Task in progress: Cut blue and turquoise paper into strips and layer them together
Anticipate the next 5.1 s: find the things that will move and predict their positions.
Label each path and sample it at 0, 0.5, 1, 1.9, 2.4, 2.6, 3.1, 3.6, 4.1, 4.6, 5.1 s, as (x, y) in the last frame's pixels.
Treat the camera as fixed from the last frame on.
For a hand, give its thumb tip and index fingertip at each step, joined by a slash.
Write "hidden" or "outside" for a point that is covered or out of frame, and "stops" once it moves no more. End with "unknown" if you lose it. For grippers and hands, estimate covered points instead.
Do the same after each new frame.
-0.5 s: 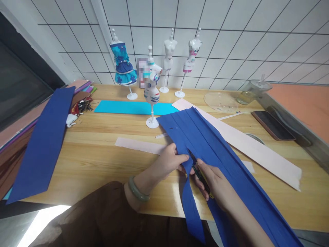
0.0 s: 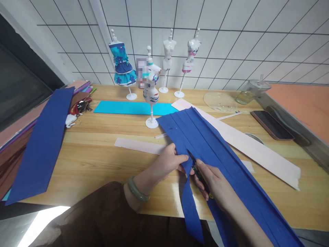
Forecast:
narrow dark blue paper strip: (189, 204) (189, 203) (190, 204) (188, 203) (187, 202) (187, 202) (188, 201) (187, 199) (186, 195) stops
left hand: (193, 158)/(191, 151) (193, 158)/(190, 151) (189, 153)/(187, 148) (192, 157)/(190, 151) (192, 157)/(191, 152) (191, 158)/(190, 150) (187, 151)/(186, 147) (189, 155)/(190, 151) (189, 155)/(191, 150) (190, 155)/(190, 150) (185, 150)/(183, 144)

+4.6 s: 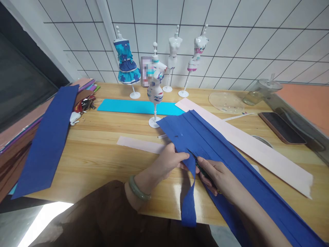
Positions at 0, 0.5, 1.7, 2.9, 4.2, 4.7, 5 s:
large dark blue paper sheet: (230, 165) (230, 165) (227, 162) (226, 159) stops
black and yellow thread snips: (202, 169) (202, 169) (198, 164) (197, 161) (194, 158) stops
narrow dark blue paper strip: (190, 196) (190, 196) (189, 192) (194, 188) (194, 184) stops
left hand: (194, 156)/(195, 152) (189, 151)/(187, 145) (189, 151)/(187, 144) (186, 148)/(184, 142) (184, 144)/(180, 140) stops
right hand: (197, 156)/(197, 174) (199, 156)/(195, 174) (194, 153)/(194, 170) (192, 148)/(202, 173) (190, 149)/(201, 173) stops

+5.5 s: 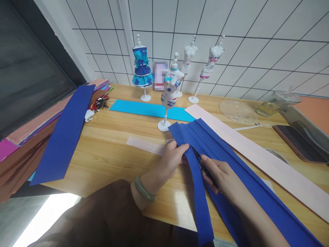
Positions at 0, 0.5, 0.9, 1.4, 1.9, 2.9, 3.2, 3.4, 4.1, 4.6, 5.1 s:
large dark blue paper sheet: (236, 169) (234, 166) (234, 165) (235, 165) (234, 164) (234, 165) (233, 164) (232, 163) (239, 190) (245, 189) (244, 176)
black and yellow thread snips: (204, 166) (202, 163) (202, 162) (201, 161) (201, 161) (201, 161) (200, 160) (200, 160) (269, 171) (287, 177) (304, 179)
narrow dark blue paper strip: (200, 192) (199, 191) (200, 189) (201, 190) (200, 189) (194, 188) (194, 187) (195, 187) (191, 187) (191, 187) (195, 188)
left hand: (191, 145)/(191, 145) (190, 145)/(190, 145) (189, 143)/(189, 144) (189, 143)/(189, 144) (189, 144)/(189, 143) (187, 141)/(186, 142) (188, 142)/(188, 144) (187, 142)/(187, 143) (185, 140)/(183, 139) (186, 141)/(185, 142) (192, 147)/(192, 146)
right hand: (200, 155)/(208, 179) (199, 151)/(208, 177) (200, 151)/(210, 177) (198, 149)/(209, 176) (198, 150)/(207, 173) (198, 150)/(208, 175) (197, 149)/(208, 175) (198, 149)/(209, 175) (249, 177)/(255, 183) (268, 181)/(271, 184) (281, 181)/(282, 185)

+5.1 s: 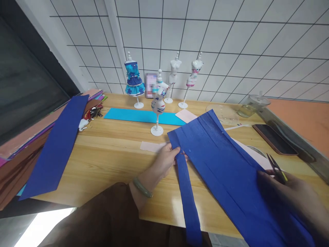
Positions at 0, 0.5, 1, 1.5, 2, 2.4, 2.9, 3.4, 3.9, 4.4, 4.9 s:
large dark blue paper sheet: (229, 172) (222, 163) (221, 166) (219, 165) (219, 165) (220, 163) (221, 164) (218, 162) stops
black and yellow thread snips: (277, 169) (220, 169) (193, 165) (193, 163) (193, 161) (196, 164) (192, 161) (190, 157) stops
left hand: (182, 148)/(182, 148) (184, 145)/(184, 143) (182, 143)/(182, 142) (183, 142)/(182, 142) (182, 143)/(182, 143) (182, 143)/(181, 141) stops
right hand: (260, 173)/(263, 177) (224, 168)/(221, 178) (194, 162)/(192, 177) (194, 159)/(192, 174) (193, 155)/(191, 170) (197, 160)/(195, 174) (192, 153)/(189, 167) (189, 149)/(185, 162) (190, 149)/(188, 163) (188, 149)/(188, 163) (187, 150)/(187, 162)

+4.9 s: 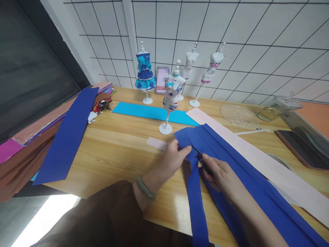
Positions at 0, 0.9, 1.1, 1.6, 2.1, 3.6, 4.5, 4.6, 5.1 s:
large dark blue paper sheet: (239, 172) (238, 171) (238, 171) (238, 170) (237, 171) (233, 168) (233, 165) stops
black and yellow thread snips: (202, 159) (200, 155) (200, 155) (199, 154) (198, 155) (195, 152) (193, 149) (192, 148) (191, 146)
narrow dark blue paper strip: (194, 187) (193, 187) (193, 187) (193, 186) (191, 188) (188, 188) (186, 187) stops
left hand: (193, 147)/(190, 142) (193, 149)/(191, 143) (194, 149)/(191, 143) (194, 148)/(191, 140) (190, 145)/(187, 136) (188, 145)/(184, 131) (185, 142)/(180, 129) stops
right hand: (200, 154)/(198, 166) (200, 149)/(196, 163) (199, 148)/(196, 163) (198, 149)/(197, 164) (199, 150)/(195, 164) (194, 145)/(193, 159) (192, 144)/(192, 158) (191, 142)/(191, 156) (189, 141)/(192, 156)

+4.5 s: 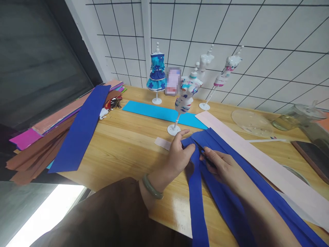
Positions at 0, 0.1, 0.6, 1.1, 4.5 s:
large dark blue paper sheet: (247, 173) (247, 172) (246, 171) (248, 174) (228, 226)
black and yellow thread snips: (204, 152) (203, 151) (201, 149) (201, 149) outside
narrow dark blue paper strip: (195, 190) (195, 190) (194, 189) (193, 190) (141, 151)
left hand: (195, 145)/(190, 131) (195, 146)/(190, 131) (196, 146)/(190, 131) (194, 148)/(191, 131) (190, 196)/(217, 189)
right hand: (204, 147)/(201, 161) (203, 146)/(201, 160) (201, 144)/(202, 160) (201, 145)/(201, 157) outside/(250, 239)

